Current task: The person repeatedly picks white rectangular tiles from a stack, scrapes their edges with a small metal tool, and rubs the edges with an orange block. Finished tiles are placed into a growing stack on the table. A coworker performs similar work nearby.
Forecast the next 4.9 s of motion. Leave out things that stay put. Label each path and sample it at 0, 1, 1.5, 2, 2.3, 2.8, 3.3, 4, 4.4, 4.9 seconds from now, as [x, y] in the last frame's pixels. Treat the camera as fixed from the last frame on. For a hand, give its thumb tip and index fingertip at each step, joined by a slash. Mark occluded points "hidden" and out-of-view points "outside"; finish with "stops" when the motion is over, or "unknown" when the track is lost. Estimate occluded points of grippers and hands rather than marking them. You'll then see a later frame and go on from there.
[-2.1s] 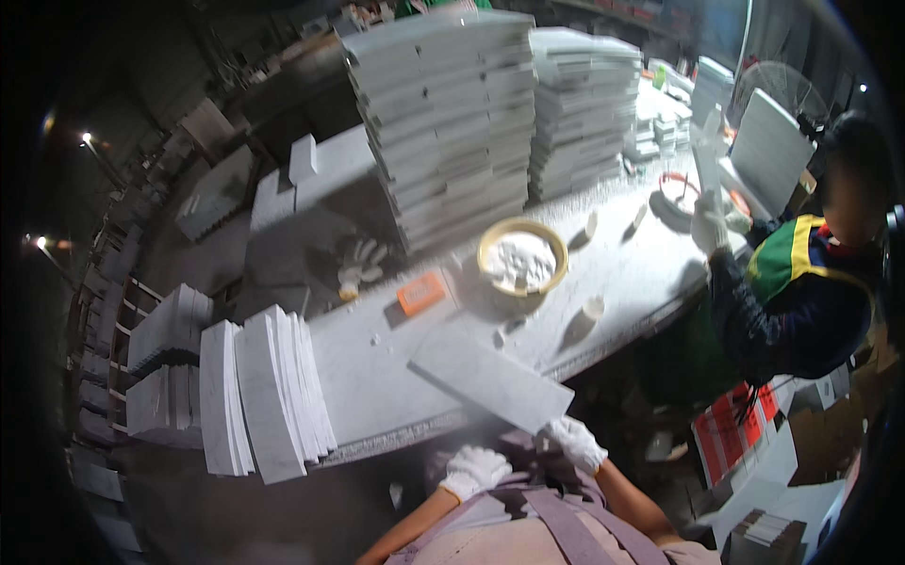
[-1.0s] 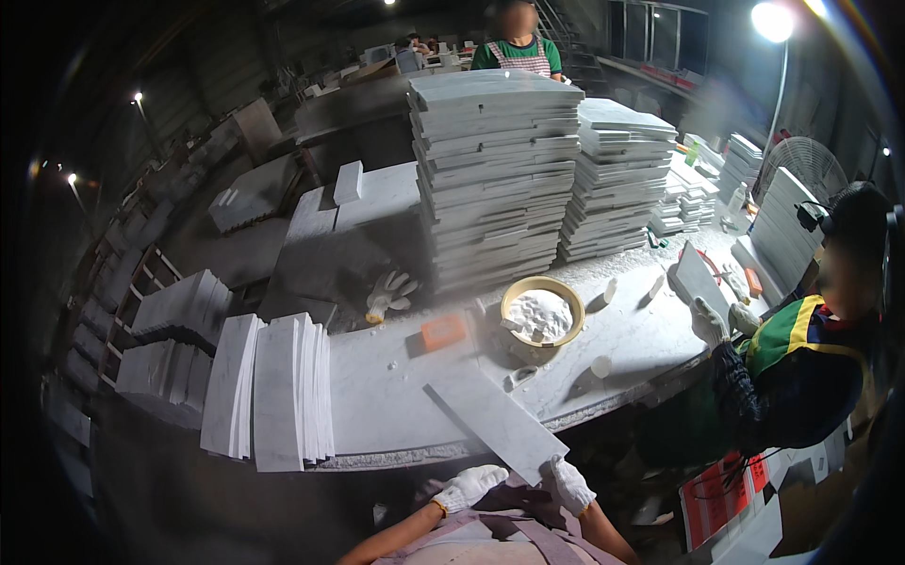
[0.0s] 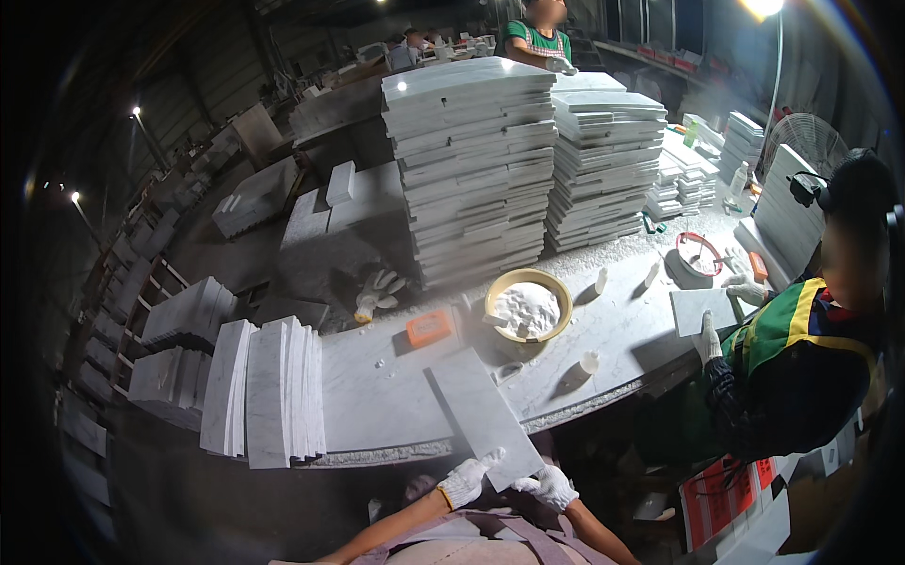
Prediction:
white rectangular marble tile: [485, 417] [464, 421] [443, 441] [403, 426] [341, 426] [186, 397] [188, 402] [215, 389] [223, 387] [223, 387]
left hand: [496, 451]/[507, 459] [457, 451]/[463, 454] [435, 479]/[441, 477] [405, 487]/[406, 486] [331, 487]/[333, 475] [176, 424]/[183, 423] [174, 418]/[183, 421] [194, 403]/[205, 406] [179, 389]/[177, 384] [244, 367]/[217, 347]
right hand: [514, 482]/[517, 472] [505, 460]/[489, 467] [458, 489]/[454, 484] [435, 486]/[428, 471] [388, 505]/[374, 484] [446, 494]/[434, 484] [485, 480]/[479, 476] [493, 466]/[480, 471] [490, 465]/[478, 474] [491, 465]/[473, 475]

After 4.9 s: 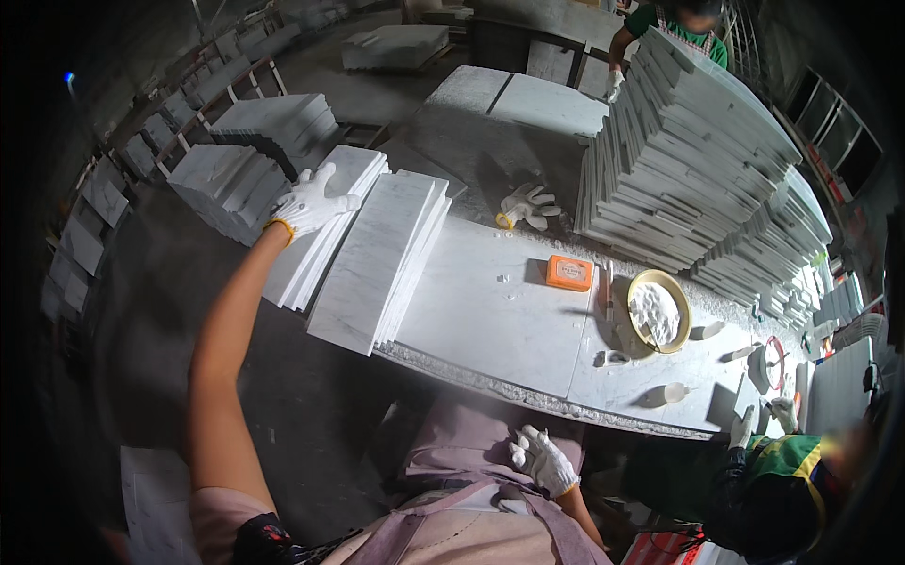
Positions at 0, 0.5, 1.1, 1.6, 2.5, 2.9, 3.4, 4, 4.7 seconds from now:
orange block: [568, 273] [568, 273] [568, 273] [568, 273] [568, 273] [571, 273] [607, 253] stops
loose white work glove with yellow cuff: [526, 206] [526, 206] [526, 206] [526, 206] [526, 206] [526, 206] [534, 206] [490, 293] [534, 279]
left hand: [354, 205]/[325, 166] [348, 199]/[324, 162] [389, 328]/[385, 311] [372, 295]/[369, 284] [520, 364]/[526, 334] [568, 285]/[572, 253] [560, 226]/[557, 195] [484, 290]/[484, 287] [529, 288]/[541, 276]
right hand: [545, 433]/[524, 433] [540, 431]/[519, 429] [534, 426]/[509, 428] [537, 427]/[515, 426] [571, 425]/[575, 407] [601, 373]/[605, 357] stops

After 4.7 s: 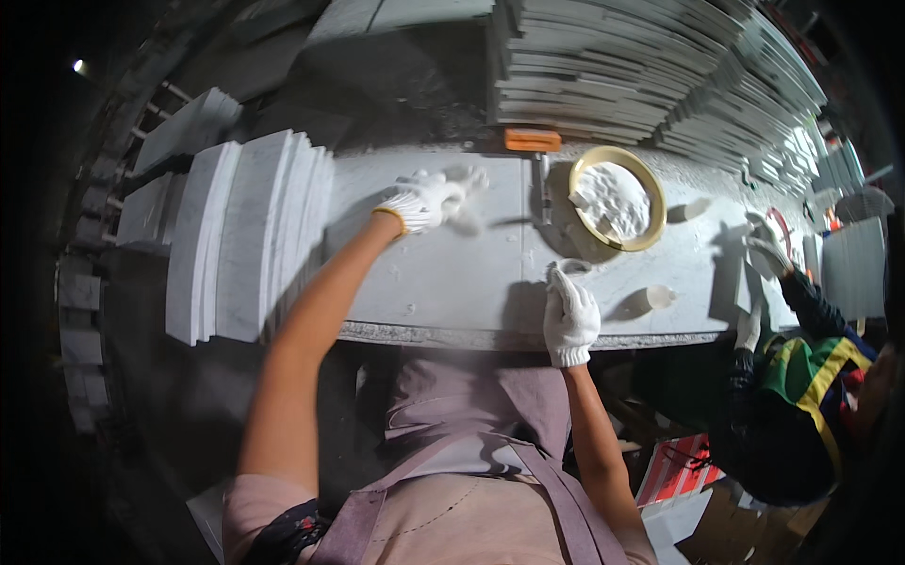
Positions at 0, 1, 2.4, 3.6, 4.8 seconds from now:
loose white work glove with yellow cuff: [455, 194] [534, 213] [559, 259] [509, 281] [338, 344]
small curved metal scraper: [573, 266] [581, 249] [600, 350] [588, 347] [560, 345]
left hand: [444, 209]/[458, 190] [530, 222]/[536, 211] [555, 251]/[545, 236] [497, 303]/[506, 266] [345, 356]/[336, 332]
right hand: [555, 287]/[556, 268] [575, 284]/[581, 265] [600, 378]/[605, 364] [589, 371]/[592, 360] [568, 363]/[567, 351]

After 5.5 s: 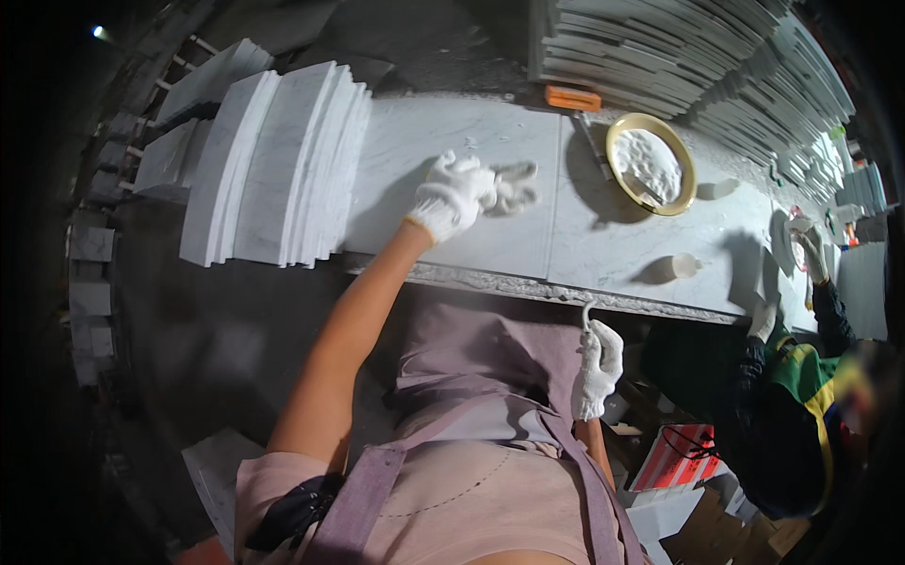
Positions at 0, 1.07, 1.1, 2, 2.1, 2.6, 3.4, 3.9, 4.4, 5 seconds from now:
loose white work glove with yellow cuff: [501, 186] [491, 142] [479, 159] [373, 286] [348, 313] [530, 176] [441, 93] [428, 90] stops
small curved metal scraper: [587, 315] [587, 312] [586, 310] [574, 294] [582, 297] [589, 330] [563, 314] [536, 133] [531, 106] [531, 106]
left hand: [478, 196]/[485, 199] [480, 148]/[485, 144] [465, 160]/[468, 158] [375, 287]/[365, 284] [356, 314]/[346, 309] [528, 187]/[535, 186] [440, 121]/[467, 102] [435, 203]/[441, 183] [443, 211]/[446, 189] [439, 217]/[440, 193]
right hand: [591, 339]/[594, 326] [591, 333]/[594, 322] [591, 331]/[593, 320] [582, 319]/[581, 308] [588, 321]/[588, 310] [592, 356]/[595, 345] [575, 346]/[579, 335] [547, 181]/[569, 151] [576, 248]/[582, 222] [560, 292]/[558, 267]

